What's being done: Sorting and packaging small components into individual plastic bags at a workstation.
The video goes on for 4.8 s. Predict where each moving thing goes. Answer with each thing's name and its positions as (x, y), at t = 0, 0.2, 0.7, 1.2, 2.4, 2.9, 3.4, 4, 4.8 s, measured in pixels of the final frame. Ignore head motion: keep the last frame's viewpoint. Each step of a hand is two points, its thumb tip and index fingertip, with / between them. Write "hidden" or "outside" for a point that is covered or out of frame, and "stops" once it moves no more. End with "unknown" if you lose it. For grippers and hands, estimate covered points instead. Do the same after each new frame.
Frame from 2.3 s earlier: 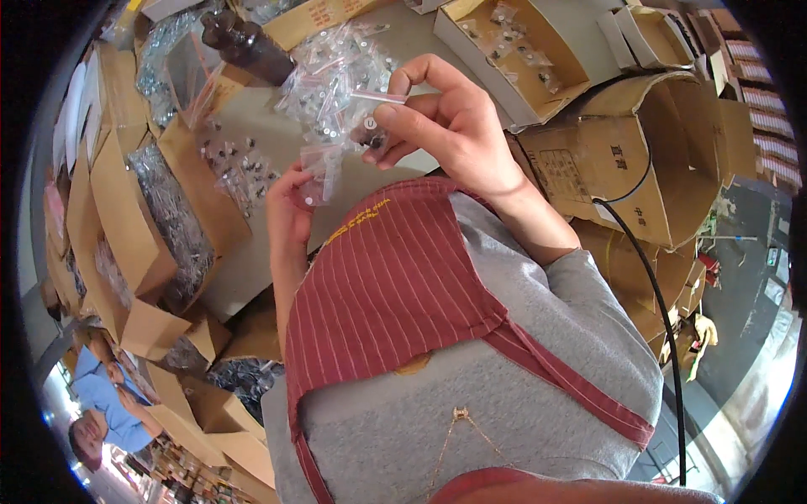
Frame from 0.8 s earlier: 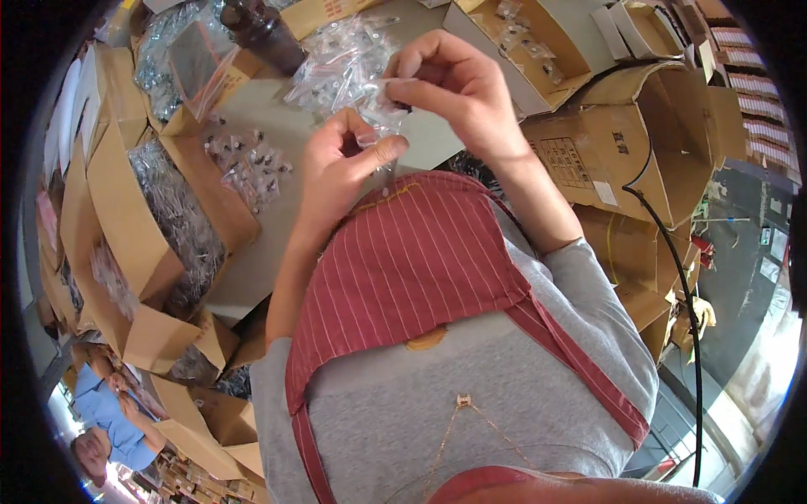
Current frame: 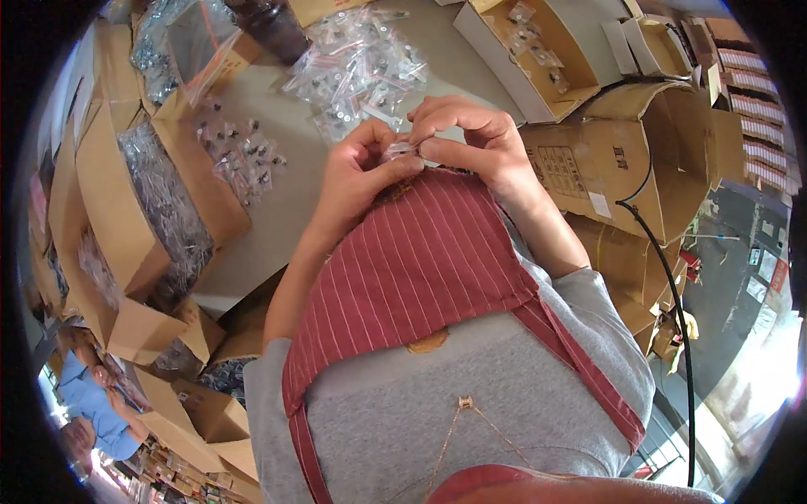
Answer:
clear zip bag with small wrench: (398, 155) (396, 154) (408, 157) (410, 164) (413, 157) (421, 149) (424, 142) (421, 136) (407, 150)
left hand: (415, 159)/(390, 153) (420, 160)/(394, 153) (405, 133)/(410, 130) (396, 149)/(403, 145) (393, 139)/(397, 140) (404, 142)/(407, 142) (407, 154)/(413, 120) (418, 147)/(426, 126) (397, 128)/(397, 128)
right hand: (429, 151)/(424, 147) (431, 155)/(418, 143) (431, 156)/(423, 145) (438, 162)/(415, 157) (445, 165)/(426, 143) (437, 145)/(439, 125) (436, 143)/(427, 118) (450, 142)/(446, 122) (422, 139)/(420, 129)

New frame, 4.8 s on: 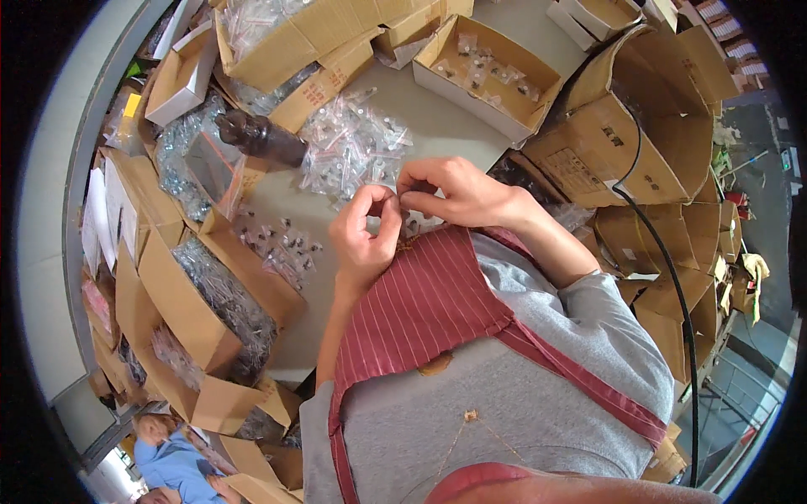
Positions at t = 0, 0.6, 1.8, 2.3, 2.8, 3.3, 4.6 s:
clear zip bag with small wrench: (403, 214) (382, 111) hidden hidden hidden hidden hidden
clear zip bag with small wrench: hidden hidden hidden (397, 146) (397, 161) (414, 184) (393, 184)
left hand: (390, 199)/(389, 199) (358, 93)/(360, 101) (388, 167)/(386, 154) (408, 176)/(411, 169) (390, 159)/(391, 156) (400, 180)/(403, 171) (382, 185)/(384, 183)
right hand: (411, 202)/(409, 193) (436, 116)/(437, 129) (402, 133)/(410, 123) (392, 127)/(404, 116) (410, 165)/(410, 146) (434, 179)/(434, 181) (411, 178)/(397, 173)

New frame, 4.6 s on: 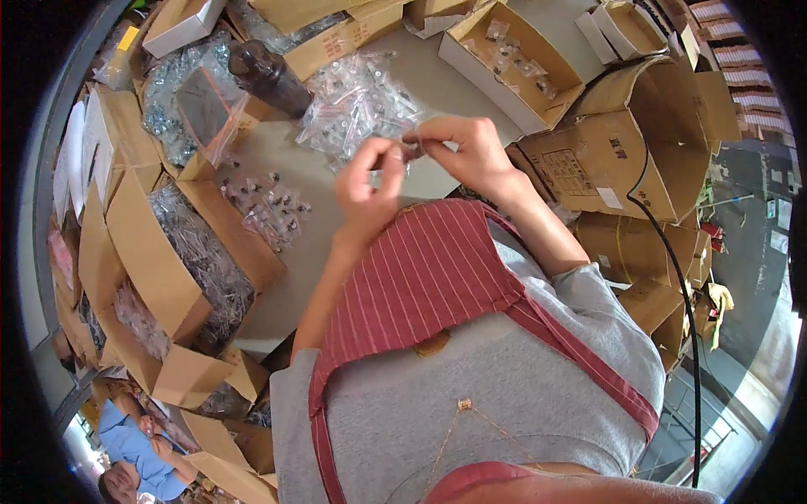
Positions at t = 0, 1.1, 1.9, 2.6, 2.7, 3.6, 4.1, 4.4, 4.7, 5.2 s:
clear zip bag with small wrench: (407, 151) (389, 188) (372, 180) (375, 186) (374, 180) (358, 196) (360, 156) (339, 168) (332, 174) (324, 184)
small zip bag of black and white parts: hidden hidden hidden hidden hidden (483, 26) (406, 115) (398, 129) (392, 133) (393, 142)
left hand: (397, 151)/(399, 149) (373, 172)/(385, 178) (366, 192)/(368, 191) (380, 195)/(374, 182) (389, 200)/(378, 176) (384, 190)/(372, 192) (399, 146)/(380, 152) (385, 157)/(363, 159) (382, 161)/(358, 165) (374, 169)/(353, 172)
right hand: (427, 149)/(413, 142) (414, 161)/(410, 159) (396, 149)/(385, 121) (396, 165)/(394, 154) (397, 178)/(393, 171) (479, 34)/(482, 32) (408, 121)/(420, 131) (407, 121)/(412, 146) (408, 122)/(407, 145) (407, 138)/(400, 140)

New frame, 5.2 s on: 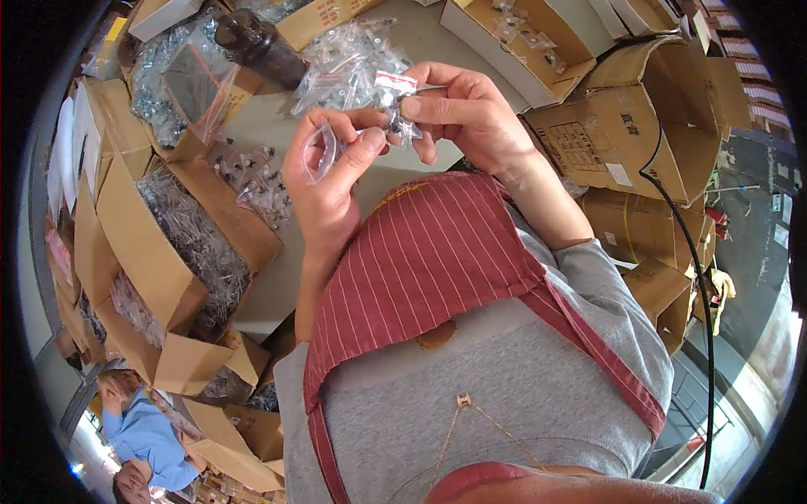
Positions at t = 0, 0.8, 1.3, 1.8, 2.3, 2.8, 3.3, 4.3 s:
clear zip bag with small wrench: (320, 152) (377, 160) (406, 166) (388, 125) (386, 136) outside hidden hidden
small zip bag of black and white parts: (396, 105) (372, 145) hidden hidden hidden hidden hidden hidden
left hand: (375, 134)/(352, 138) (424, 165)/(421, 139) (430, 175)/(428, 148) (381, 133)/(386, 120) (375, 128)/(374, 127) (378, 86)/(371, 77) (398, 120)/(400, 113) (375, 109)/(372, 98)
right hand: (411, 101)/(403, 103) (409, 135)/(392, 129) (438, 163)/(410, 162) (413, 116)/(407, 104) (395, 132)/(392, 117) outside (393, 66)/(382, 67) (436, 94)/(427, 92)

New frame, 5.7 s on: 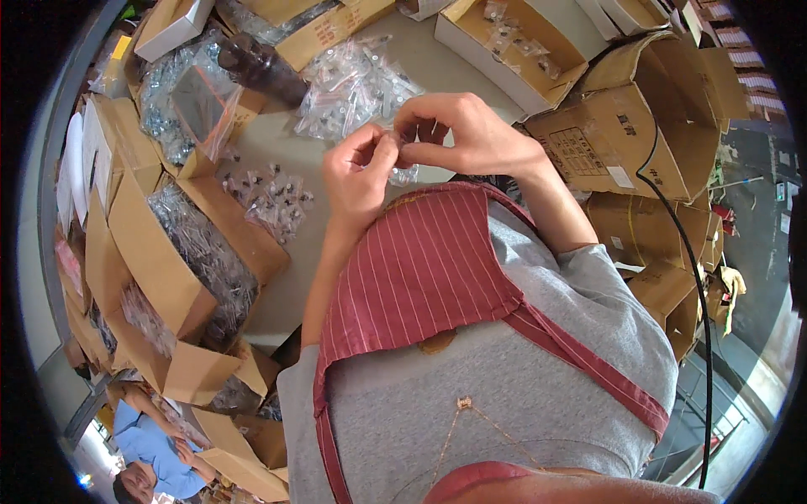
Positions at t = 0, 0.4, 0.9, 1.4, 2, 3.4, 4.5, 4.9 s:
clear zip bag with small wrench: (397, 142) (404, 148) (400, 137) (392, 122) (399, 132) (274, 158) (355, 184) (363, 183)
left hand: (392, 137)/(400, 146) (402, 146)/(401, 155) (402, 145)/(404, 149) (365, 124)/(368, 113) (379, 129)/(377, 144) (268, 195)/(268, 181) (382, 180)/(372, 172) (393, 176)/(377, 180)
right hand: (412, 146)/(410, 133) (423, 120)/(422, 112) (415, 137)/(402, 127) (423, 118)/(407, 107) (429, 132)/(404, 123) (378, 129)/(377, 131) (396, 142)/(386, 135) (497, 51)/(504, 41)

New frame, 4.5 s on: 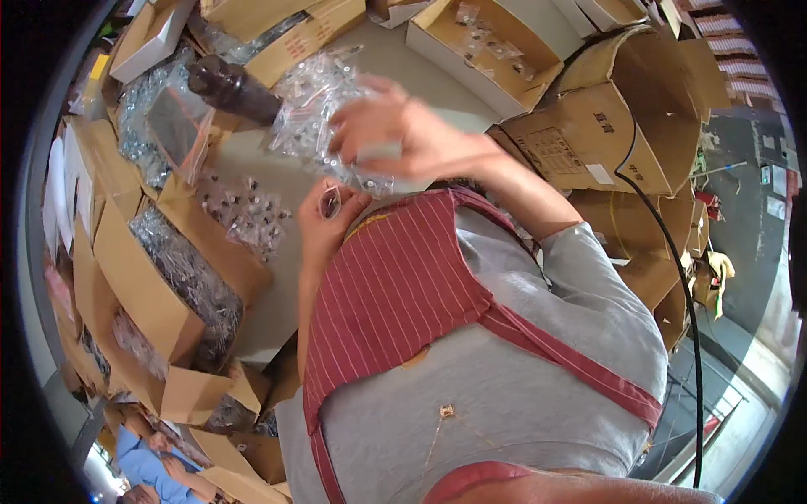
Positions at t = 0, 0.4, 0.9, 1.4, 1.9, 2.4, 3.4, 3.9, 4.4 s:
clear zip bag with small wrench: (330, 202) (338, 200) (366, 169) (359, 165) (377, 180) (375, 180) (361, 171) outside hidden
small zip bag of black and white parts: hidden (474, 43) (409, 86) (368, 151) hidden hidden hidden hidden hidden
clear zip bag with small wrench: (376, 185) (376, 185) (376, 185) (376, 185) (376, 185) (376, 185) (376, 185) (376, 185) (353, 166)
left hand: (358, 196)/(348, 188) (369, 191)/(353, 196) (403, 167)/(391, 160) (398, 162)/(386, 145) (412, 181)/(400, 150) (420, 194)/(407, 173) (345, 161)/(345, 167) (380, 189)/(376, 164) (368, 167)/(359, 162)
right hand: (369, 159)/(358, 152) (472, 54)/(479, 43) (434, 87)/(399, 77) (391, 141)/(376, 137) (382, 161)/(370, 138) (409, 174)/(381, 167) (373, 168)/(375, 159) outside (366, 150)/(360, 142)

